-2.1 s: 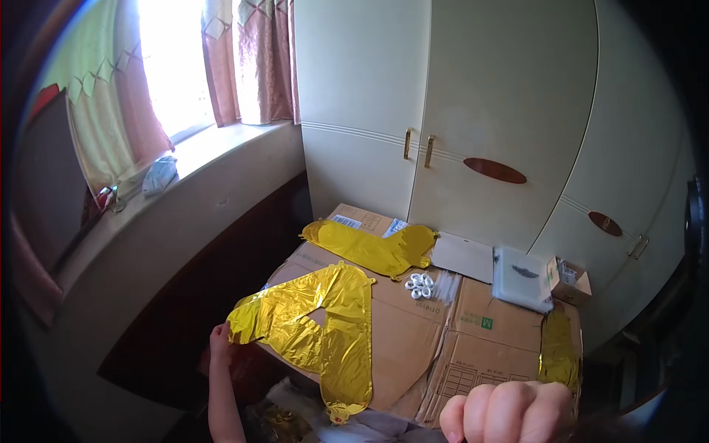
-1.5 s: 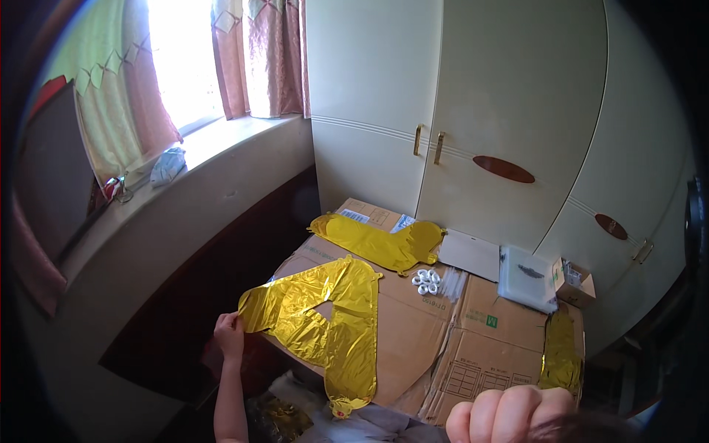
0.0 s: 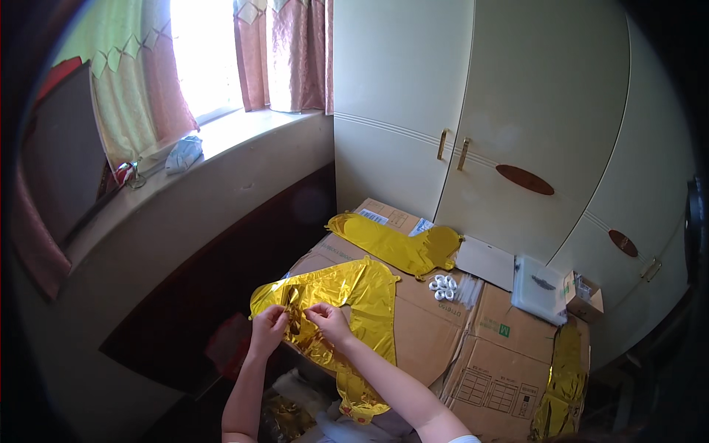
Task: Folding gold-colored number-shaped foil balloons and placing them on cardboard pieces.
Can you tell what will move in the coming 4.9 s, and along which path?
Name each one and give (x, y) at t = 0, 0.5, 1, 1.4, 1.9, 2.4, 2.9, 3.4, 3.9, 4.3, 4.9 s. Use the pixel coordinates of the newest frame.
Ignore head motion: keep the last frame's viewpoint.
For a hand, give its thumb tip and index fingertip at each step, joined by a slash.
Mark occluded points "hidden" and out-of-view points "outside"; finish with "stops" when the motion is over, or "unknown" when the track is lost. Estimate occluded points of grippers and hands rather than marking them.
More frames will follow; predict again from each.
gold foil letter A balloon: (352, 307) (353, 306) (351, 303) (350, 305) (335, 309) (355, 310) (372, 303) (388, 304) (407, 314) (428, 323) (472, 348)
left hand: (286, 314)/(287, 312) (289, 309)/(286, 314) (251, 298)/(249, 303) (312, 316)/(300, 313) (252, 300)/(252, 303) (243, 312)/(240, 312) (337, 303)/(334, 285) (334, 307)/(333, 288) (331, 305)/(329, 286) stops
right hand: (304, 311)/(304, 312) (313, 320)/(315, 315) (319, 313)/(321, 316) (309, 318)/(316, 320) (342, 299)/(351, 297) (404, 287)/(414, 285) (424, 290)/(432, 286) (463, 298)/(465, 296) (477, 360)/(482, 350) (490, 389)/(497, 379) (523, 425)/(531, 419)

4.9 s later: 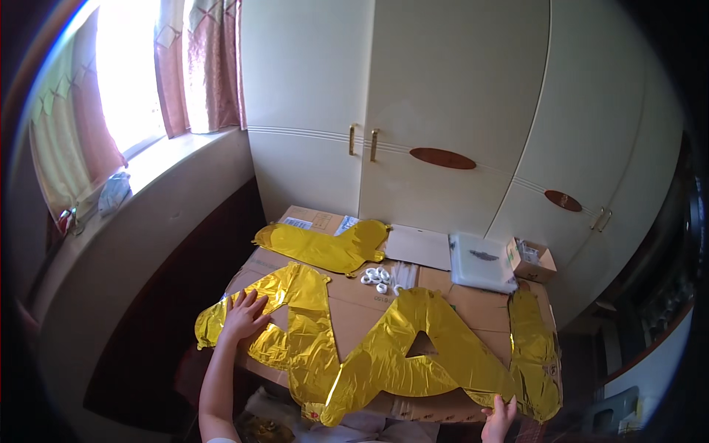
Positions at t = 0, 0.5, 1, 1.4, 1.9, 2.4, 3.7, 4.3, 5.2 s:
gold foil letter A balloon: (421, 332) (440, 348) (443, 342) stops
small white ribbon roll: (398, 289) (398, 289) (398, 289) (398, 289) (397, 293) (396, 297) (388, 299) (387, 307) (378, 289)
small white ribbon roll: (382, 288) (382, 288) (382, 288) (382, 288) hidden hidden (374, 293) (372, 304) (365, 289)
left hand: (270, 317)/(265, 297) (266, 316)/(257, 291) (332, 377)/(323, 336) (354, 341)/(353, 326) (393, 291)/(394, 286) (395, 294)/(391, 291) (381, 301)/(382, 297) (373, 312)/(377, 308) (368, 298)/(368, 294)
right hand: (498, 396)/(505, 388) (508, 411)/(522, 409) (409, 389)/(411, 367) (407, 380)/(414, 358) (431, 408)/(437, 397) (429, 409)/(434, 398) (393, 303)/(390, 302) (398, 308)/(388, 307) (382, 297)/(372, 298)

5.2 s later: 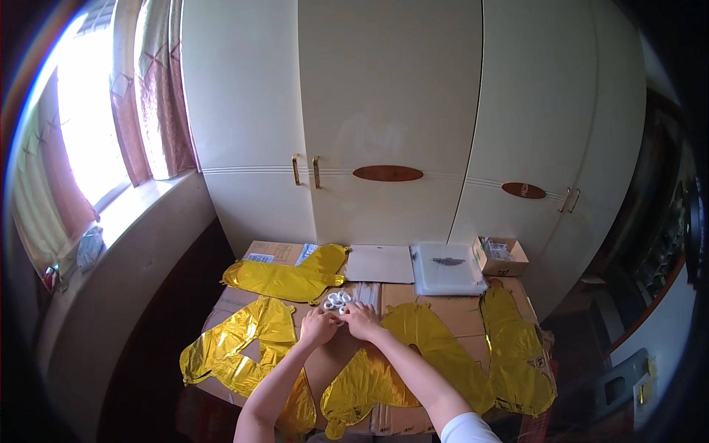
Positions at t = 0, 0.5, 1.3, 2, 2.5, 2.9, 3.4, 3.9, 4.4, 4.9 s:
gold foil letter L balloon: (516, 354) (516, 354) (516, 354) (518, 349) (520, 347) (518, 348) (520, 349) (542, 327) (578, 256) (537, 333)
left hand: (335, 323)/(336, 318) (324, 318)/(323, 311) (373, 403)/(378, 373) (467, 396)/(476, 386) (481, 384)/(491, 371) (493, 383)/(495, 373) (498, 375)/(497, 367) (503, 375)/(508, 351) (505, 375)/(508, 350) (479, 295)/(496, 314)
right hand: (348, 320)/(340, 321) (337, 312)/(330, 312) (492, 397)/(496, 381) (494, 393)/(503, 381) (501, 390)/(502, 387) (503, 388)/(507, 389) (517, 379)/(518, 382) (569, 306)/(571, 303) (612, 225)/(613, 222) (513, 379)/(510, 372)

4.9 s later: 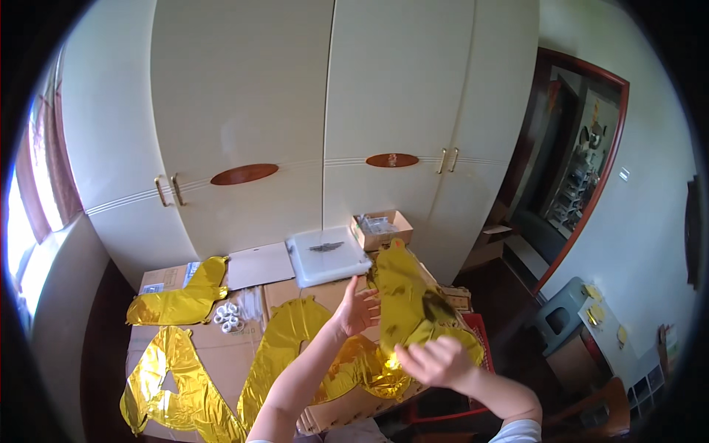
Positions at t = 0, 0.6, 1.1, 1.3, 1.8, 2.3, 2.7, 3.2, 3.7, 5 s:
gold foil letter L balloon: (412, 305) (341, 359) (324, 369) (323, 374) (325, 373) (325, 372) (324, 375) (319, 376) (259, 336) (259, 336)
left hand: (355, 275)/(383, 289) (316, 314)/(310, 300) (281, 331)/(272, 315) (309, 348)/(298, 322) unknown
right hand: (409, 354)/(401, 348) (347, 425)/(334, 420) (322, 409)/(318, 395) (341, 371)/(339, 351) (346, 362)/(353, 338) (347, 366)/(353, 342) (344, 367)/(342, 351) (345, 367)/(342, 351) (259, 351)/(252, 336) (203, 309)/(202, 307)

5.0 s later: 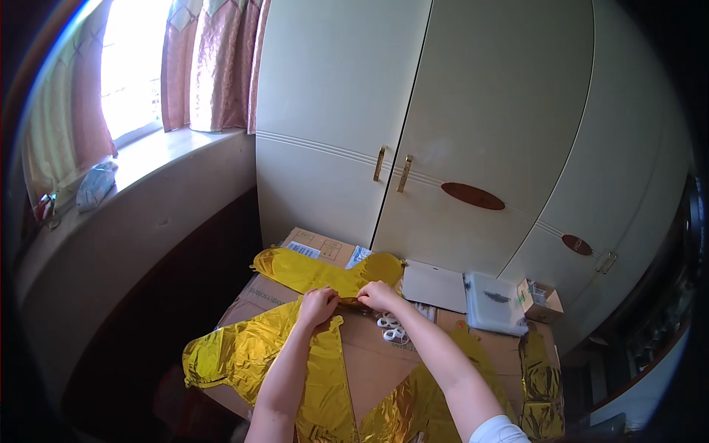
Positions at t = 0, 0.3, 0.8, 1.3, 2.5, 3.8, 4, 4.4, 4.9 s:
right hand: (359, 300)/(357, 296) (357, 299)/(358, 296) (355, 292)/(356, 289) (351, 299)/(359, 294) (350, 301)/(356, 298) (353, 291)/(352, 288) (349, 291)/(351, 288) (369, 290)/(366, 287) (360, 293)/(363, 286)

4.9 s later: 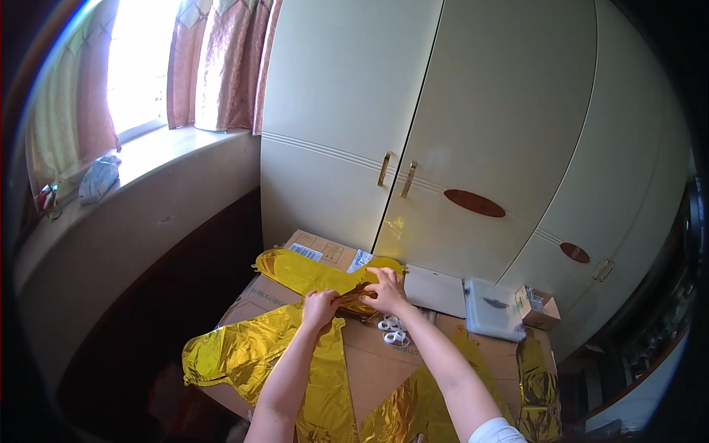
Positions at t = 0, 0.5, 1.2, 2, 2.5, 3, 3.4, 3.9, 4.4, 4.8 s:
gold foil L-shaped balloon: (330, 278) (330, 278) (332, 278) (285, 199) (298, 266) (484, 291) (578, 324) (572, 355) (568, 340) (563, 352)
left hand: (340, 299)/(338, 299) (341, 298)/(338, 298) (335, 296)/(332, 295) (259, 156)/(262, 151) (332, 185)/(326, 183) (454, 248)/(443, 245) (478, 316)/(475, 311) (545, 344)/(551, 337) (553, 352)/(557, 349) (559, 331)/(561, 324)
right hand: (363, 296)/(366, 289) (368, 284)/(366, 281) (351, 314)/(365, 295) (345, 313)/(359, 287) (333, 322)/(379, 268) (541, 279)/(538, 268) (599, 293)/(594, 278) (593, 330)/(589, 318) (587, 309)/(583, 306) (591, 340)/(586, 337)

